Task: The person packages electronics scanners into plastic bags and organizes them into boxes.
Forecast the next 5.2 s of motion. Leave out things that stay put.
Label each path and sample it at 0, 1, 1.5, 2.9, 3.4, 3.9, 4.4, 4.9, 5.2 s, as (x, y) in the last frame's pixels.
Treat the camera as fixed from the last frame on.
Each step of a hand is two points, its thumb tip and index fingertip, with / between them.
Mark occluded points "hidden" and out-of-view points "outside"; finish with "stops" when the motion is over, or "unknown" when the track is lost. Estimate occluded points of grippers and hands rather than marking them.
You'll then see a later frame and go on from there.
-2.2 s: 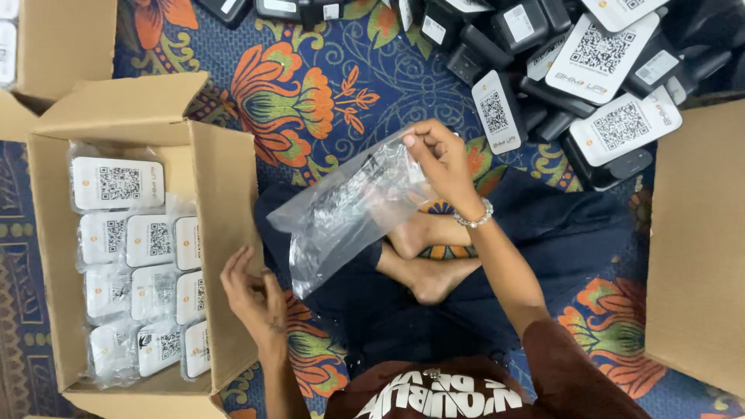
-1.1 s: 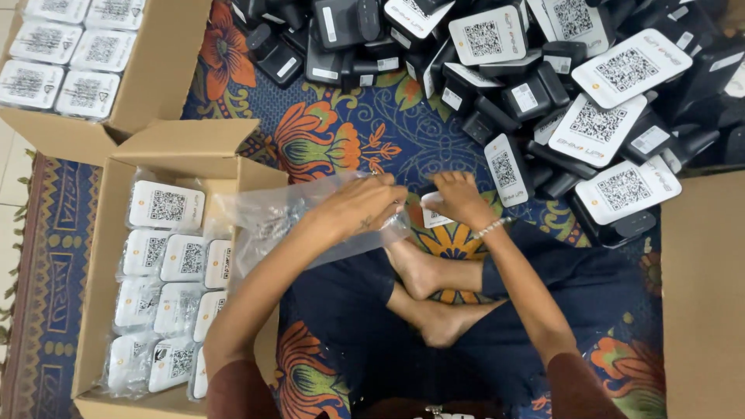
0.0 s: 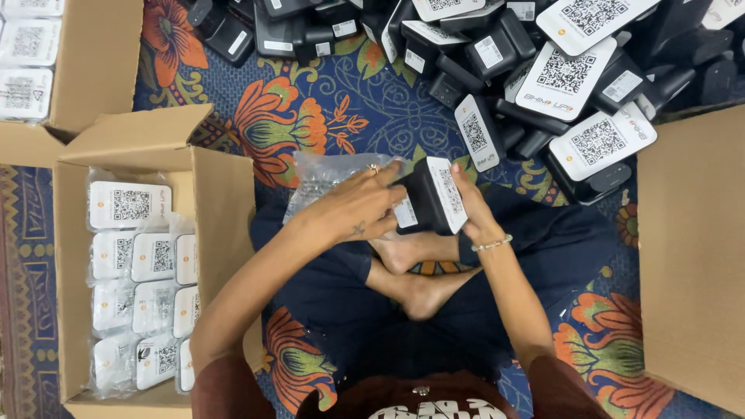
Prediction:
clear plastic bag: (332, 189) (359, 188) (357, 189) (382, 193) (417, 207) (426, 191) (423, 182) (421, 177) (420, 162)
black scanner with white QR face: (433, 197) (427, 203) (421, 227) (427, 215) (420, 203) (427, 177) (422, 170) (420, 166) (420, 158)
left hand: (389, 217)/(393, 201) (404, 200)/(396, 189) (390, 186)/(390, 179) (477, 253)/(479, 244) (496, 262)/(497, 261) (477, 240)/(478, 237) (419, 236)/(430, 215) (384, 192)/(381, 187) (378, 184)/(376, 171)
right hand: (456, 167)/(434, 176) (446, 216)/(458, 200) (437, 242)/(455, 228) (463, 249)/(459, 241) (477, 247)/(459, 232) (453, 226)/(448, 208) (448, 226)/(452, 190) (464, 188)/(465, 185) (461, 172)/(463, 160)

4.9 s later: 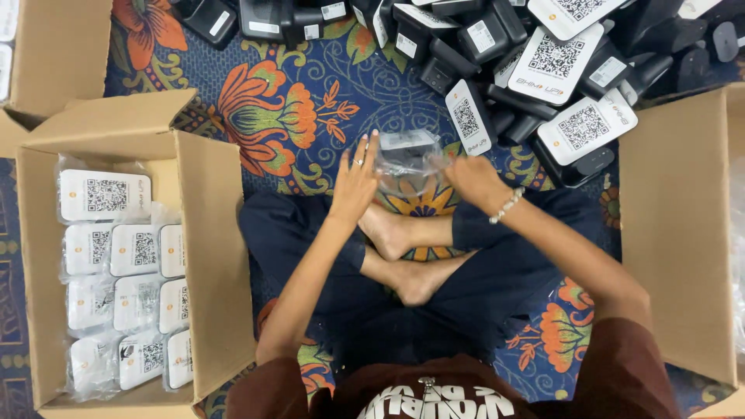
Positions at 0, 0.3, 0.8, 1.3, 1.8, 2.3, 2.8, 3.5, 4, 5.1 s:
clear plastic bag: (410, 163) (410, 148) (416, 151) (410, 151) (407, 152) (404, 174) (410, 177) (267, 151) (111, 184) (130, 198)
black scanner with white QR face: (409, 152) (410, 144) (416, 151) (410, 154) (407, 152) (404, 174) (412, 176) (267, 153) (112, 187) (130, 201)
left hand: (373, 178)/(370, 173) (367, 169)/(365, 157) (382, 170)/(376, 166) (379, 158)/(375, 153) (378, 160)/(394, 123) (419, 211)/(414, 177) (406, 183)/(401, 153) (279, 170)/(264, 137) (118, 183)/(70, 163) (141, 150)/(82, 124)
right hand: (453, 175)/(454, 171) (451, 157)/(452, 145) (446, 159)/(455, 151) (442, 149)/(450, 151) (438, 158)/(418, 141) (407, 163)/(404, 129) (408, 182)/(417, 156) (285, 158)/(282, 133) (298, 206)/(300, 200) (328, 217)/(324, 205)

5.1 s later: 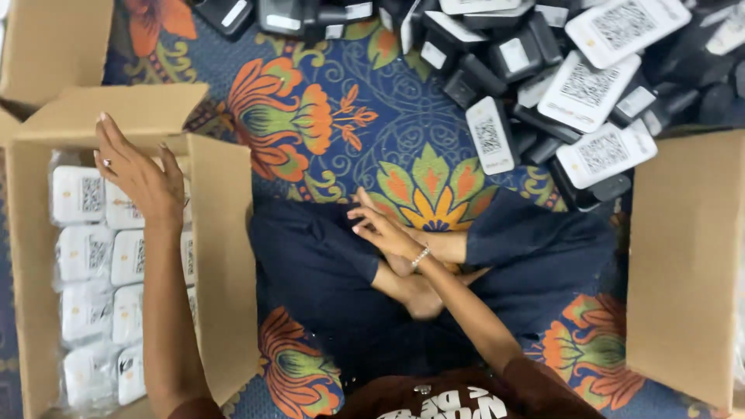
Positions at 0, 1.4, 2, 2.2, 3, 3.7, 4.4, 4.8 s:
black scanner with white QR face: (492, 135) (424, 173) (434, 180) stops
clear plastic bag: hidden hidden hidden outside (719, 163) (552, 219) (549, 217) (538, 216)
left hand: (168, 154)/(108, 125) (407, 172)/(400, 154) (450, 162)/(458, 144) (468, 181)/(495, 164) (541, 233)/(548, 204) (484, 209)/(487, 187) (492, 226)/(484, 199) (472, 210)/(472, 192)
right hand: (357, 230)/(352, 216) (574, 182)/(580, 170) outside outside outside (606, 185)/(610, 182) (600, 183)/(603, 185) (602, 188)/(605, 190)

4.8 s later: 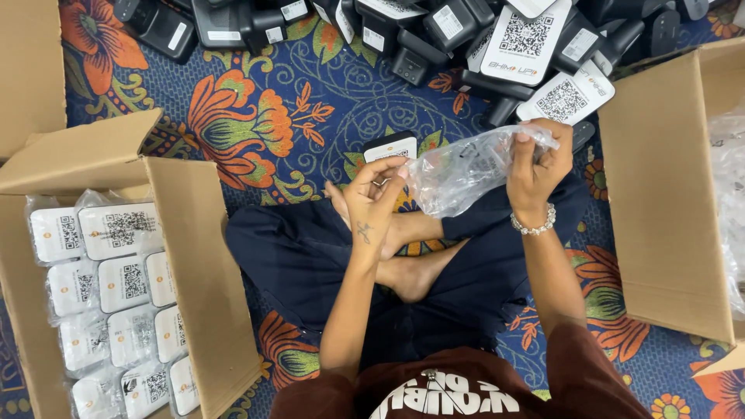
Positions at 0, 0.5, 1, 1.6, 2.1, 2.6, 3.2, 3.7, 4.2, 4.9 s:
clear plastic bag: (468, 170) (434, 173) (417, 192) (444, 178) (425, 178) (360, 166) (372, 207) (389, 209) (422, 199) (414, 211)
left hand: (404, 176)/(400, 158) (374, 160)/(372, 157) (359, 166)/(355, 164) (387, 186)/(385, 183) (418, 151)/(415, 149) (319, 141)/(333, 138) (331, 180)/(357, 169) (330, 183)/(365, 171) (338, 182)/(337, 178) (340, 200)/(338, 180)
right hand: (525, 130)/(531, 131) (493, 140)/(492, 141) (477, 142)/(475, 138) (512, 130)/(502, 133) (443, 136)/(442, 123) (433, 146)/(426, 135) (405, 179)/(409, 148) (411, 178)/(418, 144) (502, 148)/(507, 145) (468, 163)/(473, 159)

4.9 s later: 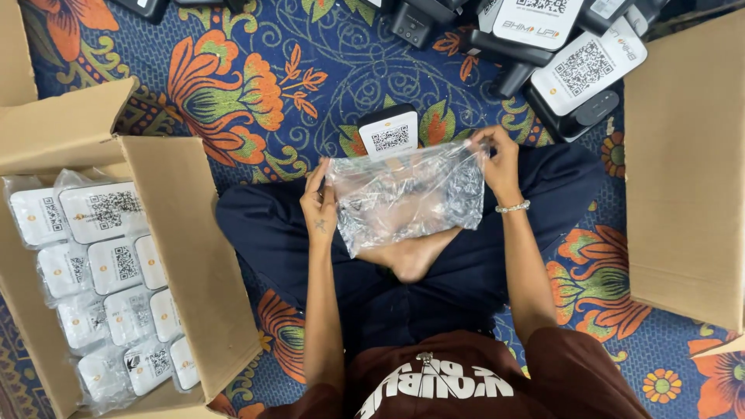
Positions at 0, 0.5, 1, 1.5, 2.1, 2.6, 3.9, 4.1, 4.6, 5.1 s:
clear plastic bag: (407, 196) (394, 185) (385, 185) (384, 195) (379, 199) (358, 198) (289, 187) (264, 184) (250, 173) (214, 170)
left hand: (329, 182)/(327, 161) (331, 177)/(314, 153) (316, 173)/(295, 160) (337, 230)/(340, 236) (312, 236)/(297, 228) (304, 245)/(285, 216) (342, 128)/(331, 104) (345, 124)/(333, 112) (331, 106)/(317, 91) (303, 132)/(273, 76)
right hand: (469, 144)/(473, 141) (458, 136)/(467, 133) (437, 210)/(438, 192) (446, 190)/(446, 186) (454, 205)/(445, 190) (444, 136)/(439, 143) (340, 113)/(336, 105) (334, 103)/(329, 100) (331, 86)/(325, 84) (367, 128)/(371, 103)

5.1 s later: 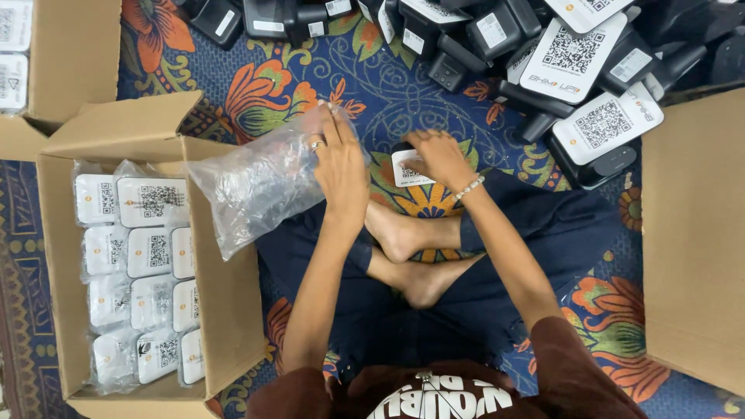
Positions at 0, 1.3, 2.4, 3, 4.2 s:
black scanner with white QR face: (414, 166) (440, 175) (426, 179) (433, 144) (436, 149)
clear plastic bag: (268, 180) (343, 188) (442, 190) (438, 161) (440, 155)
left hand: (347, 157)/(331, 108) (403, 209)/(412, 157) (500, 244)/(514, 221) (446, 221)/(455, 198) (408, 186)/(396, 177)
right hand: (401, 162)/(407, 141) (471, 156)/(457, 158) (459, 194)/(460, 178) (449, 184)/(449, 168) (478, 163)/(486, 156)

